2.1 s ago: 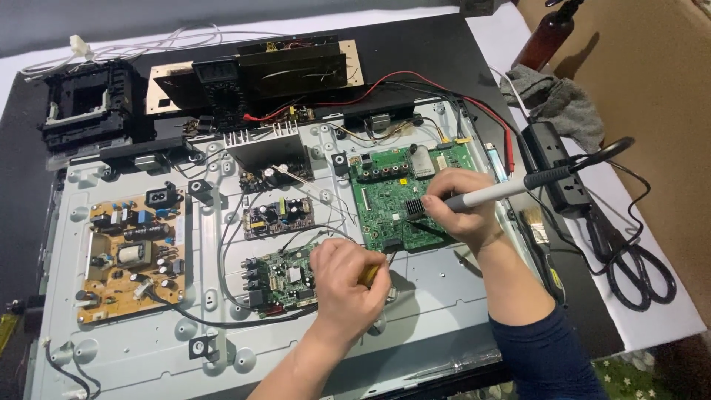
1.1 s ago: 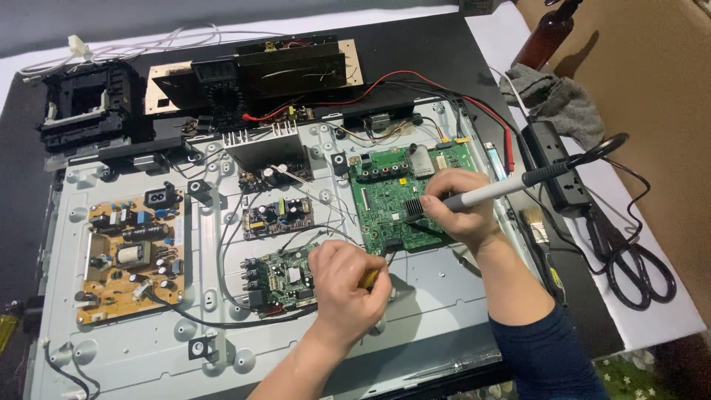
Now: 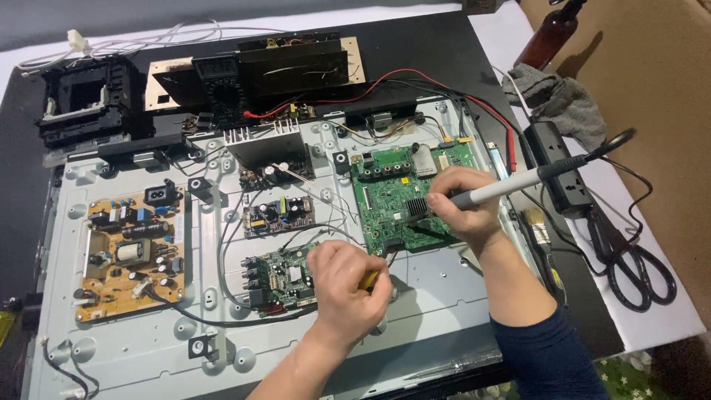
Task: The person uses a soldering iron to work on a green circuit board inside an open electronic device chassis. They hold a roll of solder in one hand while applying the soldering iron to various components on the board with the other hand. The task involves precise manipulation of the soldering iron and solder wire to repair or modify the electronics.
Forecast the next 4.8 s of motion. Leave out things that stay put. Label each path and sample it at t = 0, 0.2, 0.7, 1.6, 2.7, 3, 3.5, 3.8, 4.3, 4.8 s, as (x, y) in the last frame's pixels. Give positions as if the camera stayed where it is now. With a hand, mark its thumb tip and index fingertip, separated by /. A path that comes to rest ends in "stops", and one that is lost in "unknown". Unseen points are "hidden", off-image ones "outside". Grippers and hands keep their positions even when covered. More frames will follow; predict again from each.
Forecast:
grey and white soldering iron: (495, 190) (491, 192) (492, 191) (481, 203) (491, 193) (488, 194) (492, 192) (487, 194) stops
yellow solder roll: (368, 280) (369, 280) (360, 281) (360, 279) (361, 283) (362, 283) (353, 284) (354, 285) stops
left hand: (378, 270)/(378, 275) (378, 269)/(378, 275) (370, 271)/(370, 275) (368, 270)/(370, 276) (371, 271)/(371, 277) (372, 271)/(372, 277) (362, 273)/(364, 280) (364, 274)/(364, 280) stops
right hand: (429, 196)/(433, 204) (425, 199)/(429, 207) (426, 199)/(428, 207) (416, 205)/(420, 214) (426, 200)/(430, 208) (422, 201)/(427, 209) stops

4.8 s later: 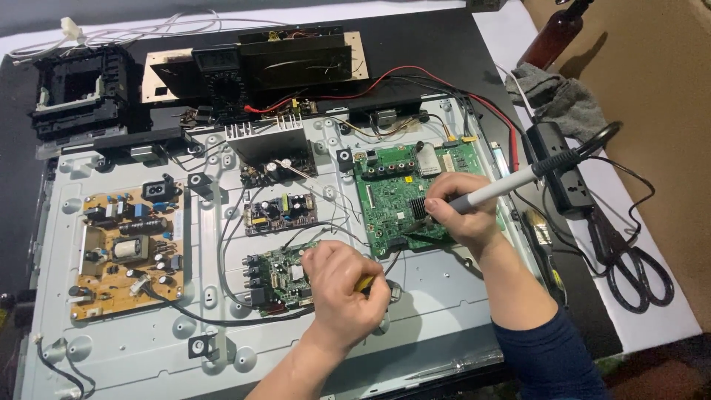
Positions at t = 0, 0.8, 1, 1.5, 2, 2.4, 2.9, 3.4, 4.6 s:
grey and white soldering iron: (492, 191) (488, 191) (489, 191) (488, 191) (488, 190) (487, 190) (489, 189) (485, 190) (509, 181)
yellow solder roll: (363, 284) (356, 286) (357, 285) (347, 284) (345, 282) (347, 280) (347, 280) (348, 281) (418, 239)
left hand: (373, 274)/(374, 280) (365, 275)/(366, 283) (366, 276)/(366, 283) (357, 276)/(357, 286) (355, 272)/(357, 282) (356, 271)/(358, 280) (356, 270)/(359, 279) (358, 270)/(358, 278) (423, 256)/(419, 226)
right hand: (427, 202)/(431, 209) (423, 202)/(426, 210) (422, 203)/(426, 209) (422, 204)/(425, 212) (423, 198)/(424, 206) (419, 200)/(423, 206) (423, 196)/(425, 203) (419, 197)/(423, 205) (460, 192)/(443, 214)

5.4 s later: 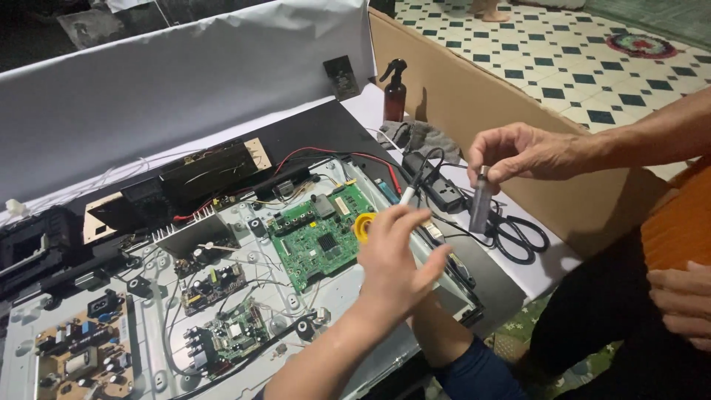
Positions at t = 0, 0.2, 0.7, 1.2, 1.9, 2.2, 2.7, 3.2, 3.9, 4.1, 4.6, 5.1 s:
grey and white soldering iron: (407, 197) (409, 205) (433, 194) (453, 186) (414, 246) (421, 252) (407, 256) (411, 242) (406, 240) (403, 243) (407, 244) (403, 250)
yellow solder roll: (364, 227) (375, 227) (375, 229) (425, 195) (406, 221) (414, 226) (402, 229) (395, 233) (386, 239) (382, 239) (381, 246) (378, 249)
clear grey lighter: (481, 201) (481, 201) (470, 216) (325, 274) outside outside outside outside (262, 357) (403, 325) (463, 278) (300, 332)
yellow lighter: hidden hidden hidden outside outside outside outside outside (288, 364) (432, 335) (504, 280) hidden
left hand: (443, 245)/(426, 210) (486, 226)/(443, 174) (469, 227)/(448, 173) (370, 270)/(373, 243) outside outside outside outside (341, 371)/(338, 332) (456, 341)/(446, 317) (509, 280)/(487, 268) (418, 289)/(430, 313)
right hand: (466, 180)/(448, 175) (485, 181)/(467, 169) (488, 181)/(467, 172) (439, 195)/(412, 202) (407, 213)/(396, 217) (417, 218)/(406, 226) (405, 219)/(393, 226) (404, 228)/(383, 233) (402, 234)/(384, 235) (397, 232)/(378, 237) (395, 237)/(376, 242) (392, 242)/(370, 248)

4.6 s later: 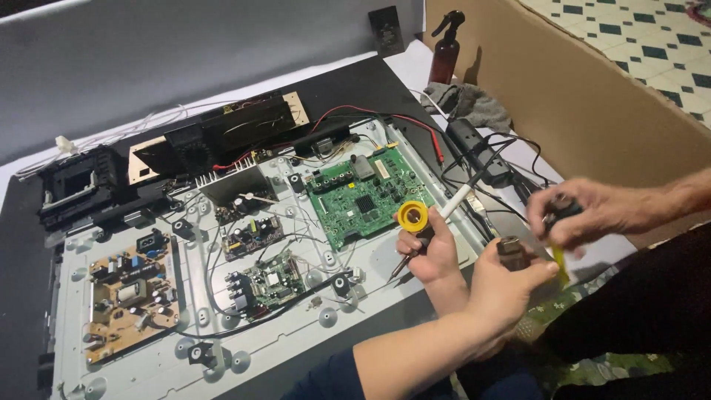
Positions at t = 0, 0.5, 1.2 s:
grey and white soldering iron: (442, 216) (437, 222) (432, 226)
clear grey lighter: (512, 256) (353, 287) (123, 333)
left hand: (556, 263)/(531, 248) (454, 262)/(464, 287) (107, 319)/(139, 324)

